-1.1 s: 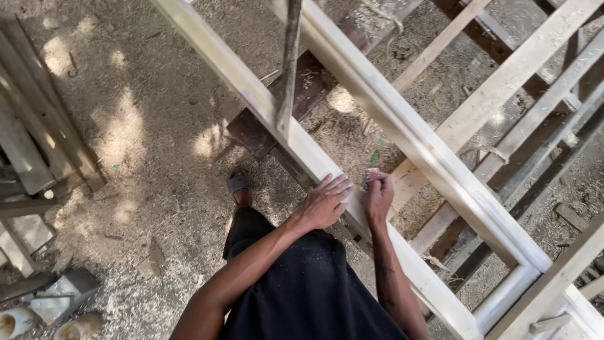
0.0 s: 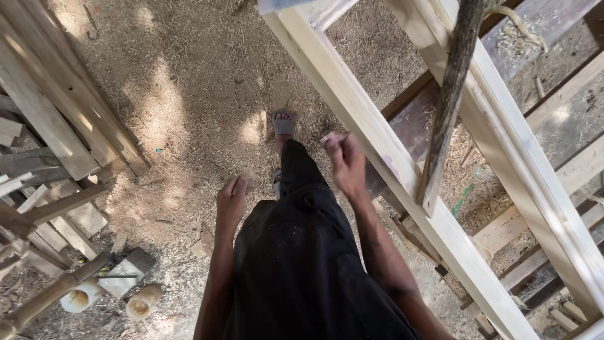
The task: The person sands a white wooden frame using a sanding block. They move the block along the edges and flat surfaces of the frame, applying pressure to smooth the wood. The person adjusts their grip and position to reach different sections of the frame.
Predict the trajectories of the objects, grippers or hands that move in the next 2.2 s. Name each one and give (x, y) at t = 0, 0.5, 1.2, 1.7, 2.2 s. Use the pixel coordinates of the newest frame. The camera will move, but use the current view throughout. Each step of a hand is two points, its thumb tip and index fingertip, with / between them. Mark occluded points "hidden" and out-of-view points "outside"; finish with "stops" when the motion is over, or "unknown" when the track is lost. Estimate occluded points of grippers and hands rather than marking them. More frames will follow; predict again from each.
small reddish sanding block: (331, 139) (324, 68) (317, 91) (313, 67) (309, 75)
gray rectangular metal scraper sheet: (280, 4) (280, 4) (280, 4) (285, 12) (283, 21)
left hand: (244, 177)/(250, 176) (222, 62)/(222, 63) (266, 11)/(255, 21) (259, 12)/(245, 21) (293, 50)/(230, 25)
right hand: (333, 140)/(331, 144) (320, 71)/(328, 78) (315, 94)/(331, 103) (310, 72)/(328, 71) (301, 78)/(321, 81)

